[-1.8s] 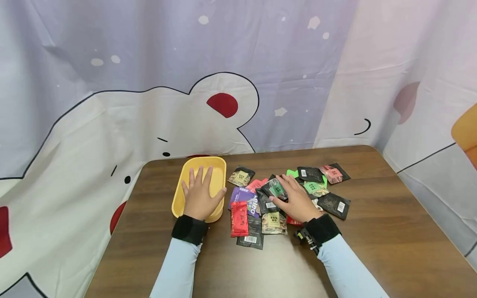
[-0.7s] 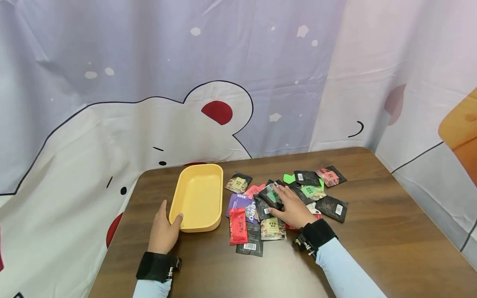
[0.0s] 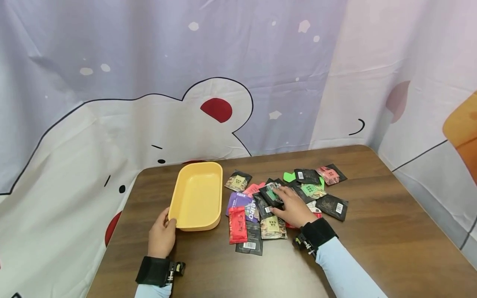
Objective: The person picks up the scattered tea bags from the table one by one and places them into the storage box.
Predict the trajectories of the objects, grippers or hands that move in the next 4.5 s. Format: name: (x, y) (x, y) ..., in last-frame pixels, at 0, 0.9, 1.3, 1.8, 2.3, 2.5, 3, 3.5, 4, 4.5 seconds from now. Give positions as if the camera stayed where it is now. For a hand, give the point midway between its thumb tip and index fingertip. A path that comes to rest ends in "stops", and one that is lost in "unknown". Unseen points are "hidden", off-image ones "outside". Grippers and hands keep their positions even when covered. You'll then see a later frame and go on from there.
black tea bag with green label: (271, 195) (270, 190) (266, 184) (241, 185) (218, 191) (208, 195) (190, 202) (194, 202) (197, 213) (197, 213)
right hand: (274, 200) (274, 193) (269, 189) (244, 190) (220, 193) (210, 197) (192, 205) (194, 205) (195, 198) (193, 202)

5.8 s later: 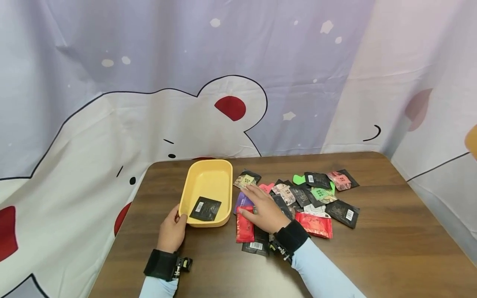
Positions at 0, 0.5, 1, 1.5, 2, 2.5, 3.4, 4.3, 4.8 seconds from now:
black tea bag with yellow label: (274, 211) (274, 211) (274, 211) (272, 213) (275, 209) (277, 207) (256, 197) (218, 199) (206, 203)
right hand: (242, 201) (261, 207) (269, 212) (269, 213) (272, 208) (276, 207) (255, 198) (219, 201) (207, 206)

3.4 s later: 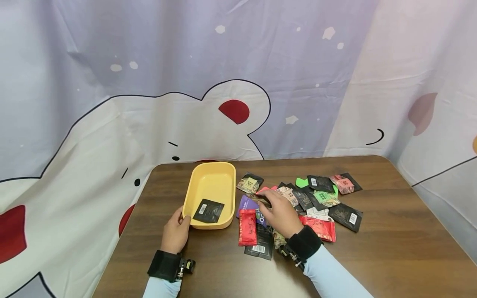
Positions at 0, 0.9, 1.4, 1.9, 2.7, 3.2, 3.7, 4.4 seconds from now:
black tea bag with yellow label: (259, 199) (221, 201) (209, 205) (210, 207) stops
right hand: (258, 200) (222, 203) (210, 208) (210, 209) (209, 206) (210, 207) (218, 206) (246, 203)

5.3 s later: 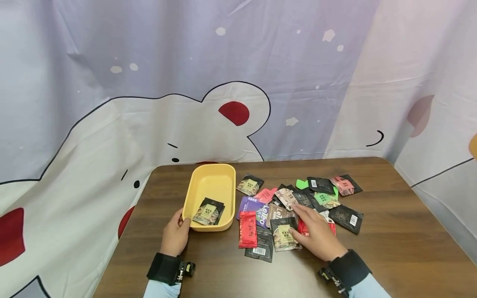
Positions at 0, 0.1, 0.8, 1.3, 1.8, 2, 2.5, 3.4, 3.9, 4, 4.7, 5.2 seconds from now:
red tea packet: (306, 228) (306, 228) (313, 231) (313, 229) (308, 223) (303, 218) (273, 215) (217, 214) (212, 210) (212, 210) (210, 211) (214, 214)
right hand: (293, 220) (298, 222) (317, 234) (317, 232) (313, 225) (309, 220) (276, 215) (219, 215) (214, 211) (213, 210) (212, 211) (216, 210)

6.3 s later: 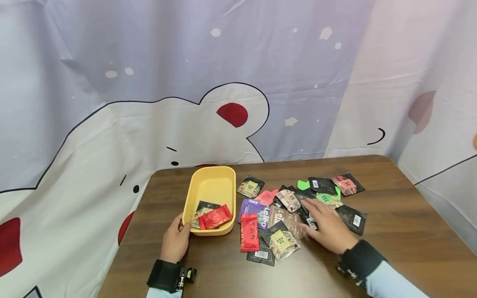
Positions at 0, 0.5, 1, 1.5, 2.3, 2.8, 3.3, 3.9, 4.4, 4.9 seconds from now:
black tea bag with pink label: (353, 219) (353, 219) (344, 218) (343, 218) (342, 216) (326, 208) (287, 203) (234, 206) (209, 206) (206, 211)
right hand: (304, 215) (338, 218) (347, 220) (348, 224) (348, 219) (334, 210) (294, 207) (239, 210) (214, 210) (210, 215)

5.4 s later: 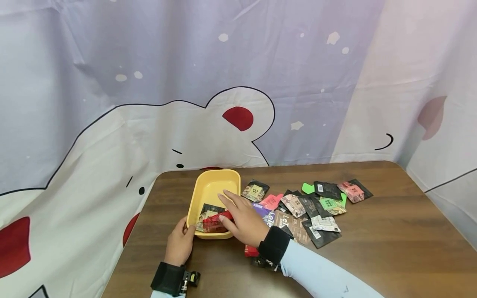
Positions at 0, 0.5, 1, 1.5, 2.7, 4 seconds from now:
black tea bag with barcode: (327, 190) (327, 190) (327, 190) (327, 190) (323, 191) (260, 194)
right hand: (219, 207) (232, 206) (283, 190) (320, 190) (330, 193) (263, 195)

